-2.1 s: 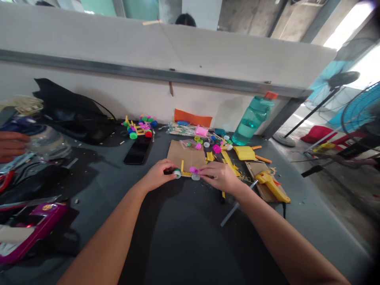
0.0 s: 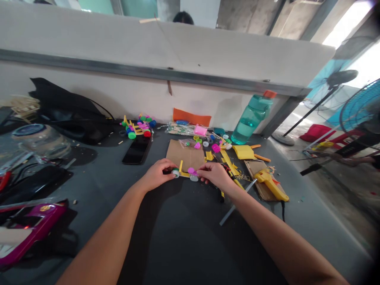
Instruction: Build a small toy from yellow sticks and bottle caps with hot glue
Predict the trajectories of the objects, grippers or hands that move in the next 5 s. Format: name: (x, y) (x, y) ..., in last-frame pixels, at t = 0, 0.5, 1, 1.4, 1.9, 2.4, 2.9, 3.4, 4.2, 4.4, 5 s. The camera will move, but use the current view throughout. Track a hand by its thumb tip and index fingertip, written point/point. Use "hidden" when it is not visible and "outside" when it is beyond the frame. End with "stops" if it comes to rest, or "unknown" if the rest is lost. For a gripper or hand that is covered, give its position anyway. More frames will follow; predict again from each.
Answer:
right hand: (196, 172)/(197, 174) (200, 169)/(197, 169) (195, 177)/(194, 172) (194, 176)/(194, 174) (194, 178)/(194, 174) (194, 176)/(194, 172) (194, 176)/(195, 171) (200, 177)/(195, 168) (202, 182)/(196, 176) stops

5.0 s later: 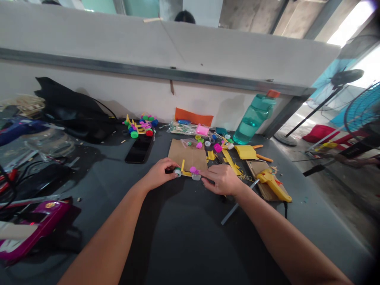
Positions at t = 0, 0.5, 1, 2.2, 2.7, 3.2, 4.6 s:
yellow stick toy scooter with cap wheels: (187, 173) (187, 172) (185, 173) (162, 141) stops
pink bottle cap: (199, 146) (199, 146) (199, 146) (199, 146) (199, 146) (199, 146) (190, 180)
left hand: (178, 175)/(180, 168) (178, 176)/(180, 167) (176, 173)/(178, 164) (158, 160)/(159, 151) (158, 159)/(159, 150) (167, 159)/(168, 164) (188, 170)/(189, 179)
right hand: (205, 179)/(198, 176) (206, 176)/(199, 171) (198, 184)/(198, 172) (162, 149)/(168, 146) (159, 148)/(168, 146) (202, 144)/(204, 144) (187, 190)/(188, 182)

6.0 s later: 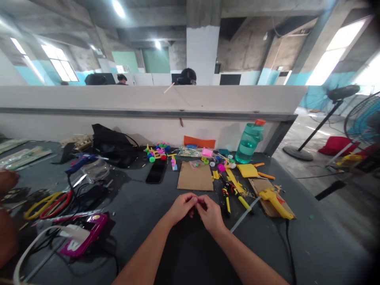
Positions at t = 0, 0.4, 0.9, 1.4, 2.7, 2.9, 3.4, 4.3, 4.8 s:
left hand: (198, 199)/(200, 203) (197, 197)/(197, 199) (199, 200)/(199, 199) (199, 204)/(199, 200) (200, 203)/(200, 196) (200, 204)/(200, 198) (196, 205)/(200, 199) stops
right hand: (197, 203)/(195, 203) (197, 202)/(198, 198) (197, 200)/(197, 201) (198, 198)/(198, 198) (202, 194)/(200, 203) (201, 195)/(199, 204) (198, 202)/(199, 206) (201, 204)/(202, 208) (207, 202)/(203, 199)

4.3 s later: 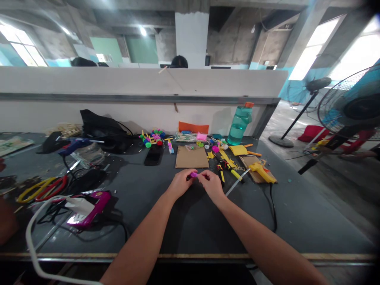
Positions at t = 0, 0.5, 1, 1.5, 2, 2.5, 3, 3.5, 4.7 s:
pink bottle cap: (194, 174) (193, 173) (190, 171) (191, 153) (194, 154) stops
left hand: (194, 178)/(198, 172) (193, 177)/(196, 172) (192, 174)/(192, 169) (191, 155)/(192, 151) (194, 157)/(195, 148) (200, 170)/(204, 170) stops
right hand: (199, 174)/(200, 179) (203, 172)/(199, 171) (199, 176)/(198, 172) (198, 174)/(196, 178) (200, 171)/(197, 170) (204, 169)/(202, 178) (203, 168)/(200, 179) (206, 167)/(201, 177) (203, 170)/(198, 176)

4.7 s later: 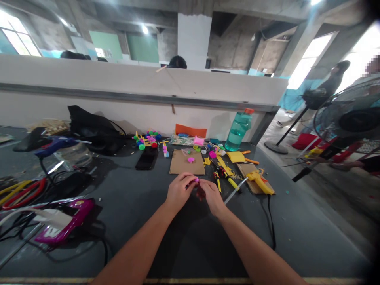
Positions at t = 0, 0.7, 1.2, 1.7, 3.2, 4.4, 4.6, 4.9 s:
left hand: (195, 182)/(199, 179) (196, 178)/(199, 183) (197, 179)/(199, 184) (196, 180)/(196, 185) stops
right hand: (199, 180)/(194, 185) (196, 184)/(198, 183) (197, 184)/(192, 177) (196, 184)/(191, 176) (196, 186)/(196, 180) (197, 184)/(195, 181) (197, 185)/(193, 178) (197, 184)/(196, 183)

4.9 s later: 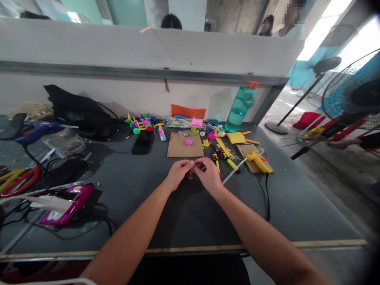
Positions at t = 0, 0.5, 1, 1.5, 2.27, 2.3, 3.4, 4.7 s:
small pink plastic cap piece: (194, 165) (194, 164) (195, 162) (194, 164) (195, 164) (195, 164) (193, 164) (211, 128)
left hand: (194, 162)/(194, 169) (195, 161)/(194, 169) (194, 161)/(193, 167) (196, 162)/(194, 168) (195, 162)/(195, 168) (195, 161)/(195, 168) (193, 162)/(194, 168) (208, 125)/(209, 131)
right hand: (194, 167)/(193, 165) (194, 166)/(193, 164) (194, 165)/(193, 163) (194, 167)/(194, 164) (195, 167)/(192, 163) (195, 166)/(192, 164) (194, 167)/(191, 161) (210, 131)/(206, 128)

